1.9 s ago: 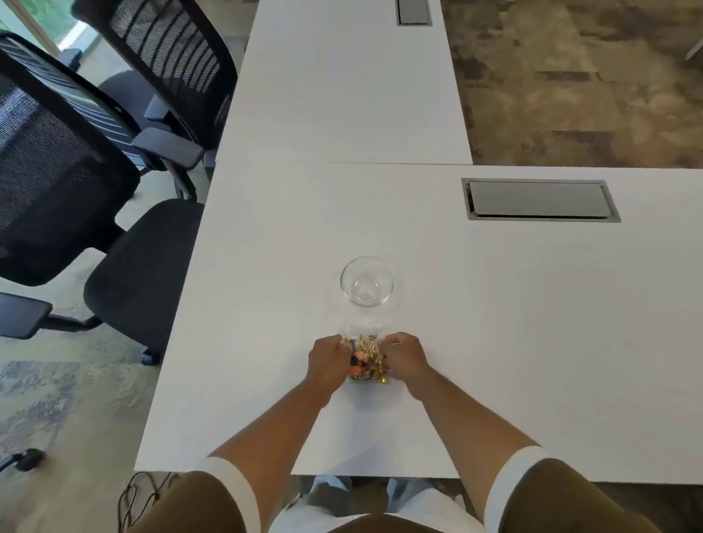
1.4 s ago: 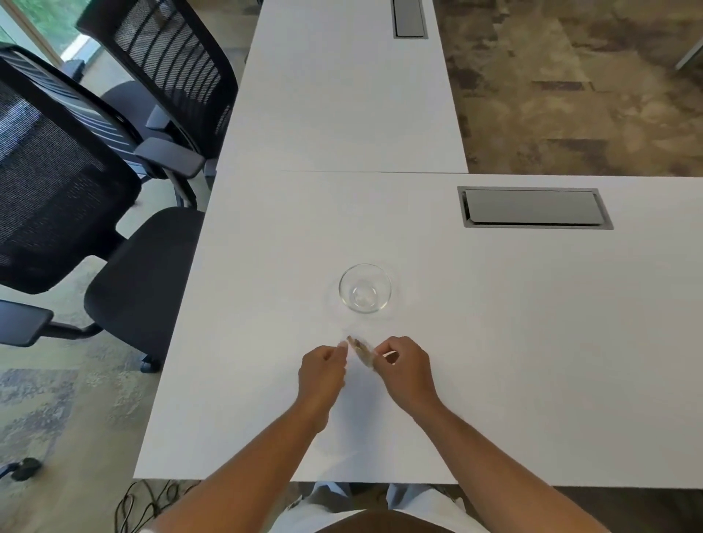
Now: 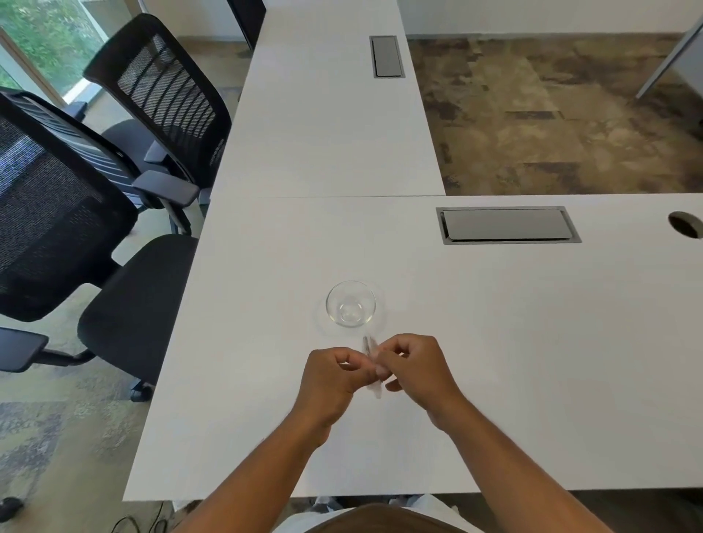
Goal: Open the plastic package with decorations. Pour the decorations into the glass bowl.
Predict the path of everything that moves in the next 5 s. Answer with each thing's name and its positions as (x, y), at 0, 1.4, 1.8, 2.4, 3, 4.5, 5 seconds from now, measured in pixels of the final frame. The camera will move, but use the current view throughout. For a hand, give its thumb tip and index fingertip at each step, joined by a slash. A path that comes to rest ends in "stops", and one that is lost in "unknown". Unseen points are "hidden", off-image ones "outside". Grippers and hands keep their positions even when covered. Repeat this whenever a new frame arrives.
clear plastic zip bag: (373, 366) (365, 352) (365, 327) (353, 322) (348, 317) (349, 305) (355, 316)
gold, orange and black decorations: hidden (365, 356) (367, 340) (351, 330) (349, 327) (350, 305) (350, 305)
left hand: (384, 368)/(378, 374) (343, 338)/(349, 350) (322, 332)/(331, 324) (333, 342)/(340, 331) (331, 334)/(334, 326) (330, 321)/(322, 310) (336, 330)/(331, 320)
right hand: (381, 360)/(377, 366) (349, 382)/(362, 343) (360, 357)/(365, 333) (359, 339)/(359, 327) (355, 329)/(359, 323) (368, 322)/(367, 308) (376, 314)/(367, 327)

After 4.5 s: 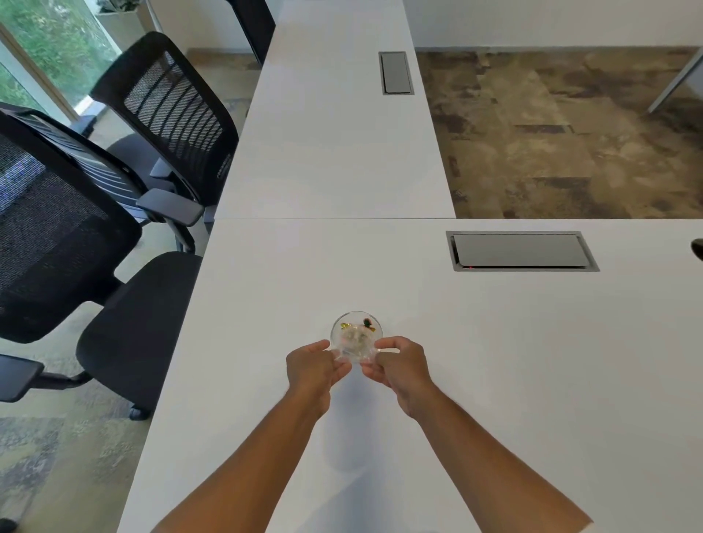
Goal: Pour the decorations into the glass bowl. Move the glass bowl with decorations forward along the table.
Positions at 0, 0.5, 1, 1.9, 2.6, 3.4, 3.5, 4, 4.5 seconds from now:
clear plastic zip bag: (356, 345) (362, 359) (359, 388) (353, 418) stops
gold, orange and black decorations: (357, 333) (357, 333) (357, 333) (357, 333) (357, 333) (357, 333) (357, 333) (357, 339) (393, 333)
small clear glass bowl: (357, 335) (357, 335) (357, 335) (357, 335) (357, 335) (357, 335) (357, 337) (358, 336) (395, 330)
left hand: (335, 360)/(327, 346) (342, 373)/(336, 360) (336, 386)/(338, 372) (335, 431)/(332, 393) (333, 440)/(327, 405) (322, 356)/(324, 358) (323, 352)/(322, 354) (339, 356)/(346, 345) (375, 342)/(387, 331)
right hand: (375, 361)/(375, 346) (384, 353)/(374, 367) (383, 369)/(374, 378) (384, 429)/(377, 425) (367, 431)/(378, 421) (382, 352)/(389, 351) (381, 351)/(390, 348) (375, 350)/(368, 346) (413, 345)/(404, 333)

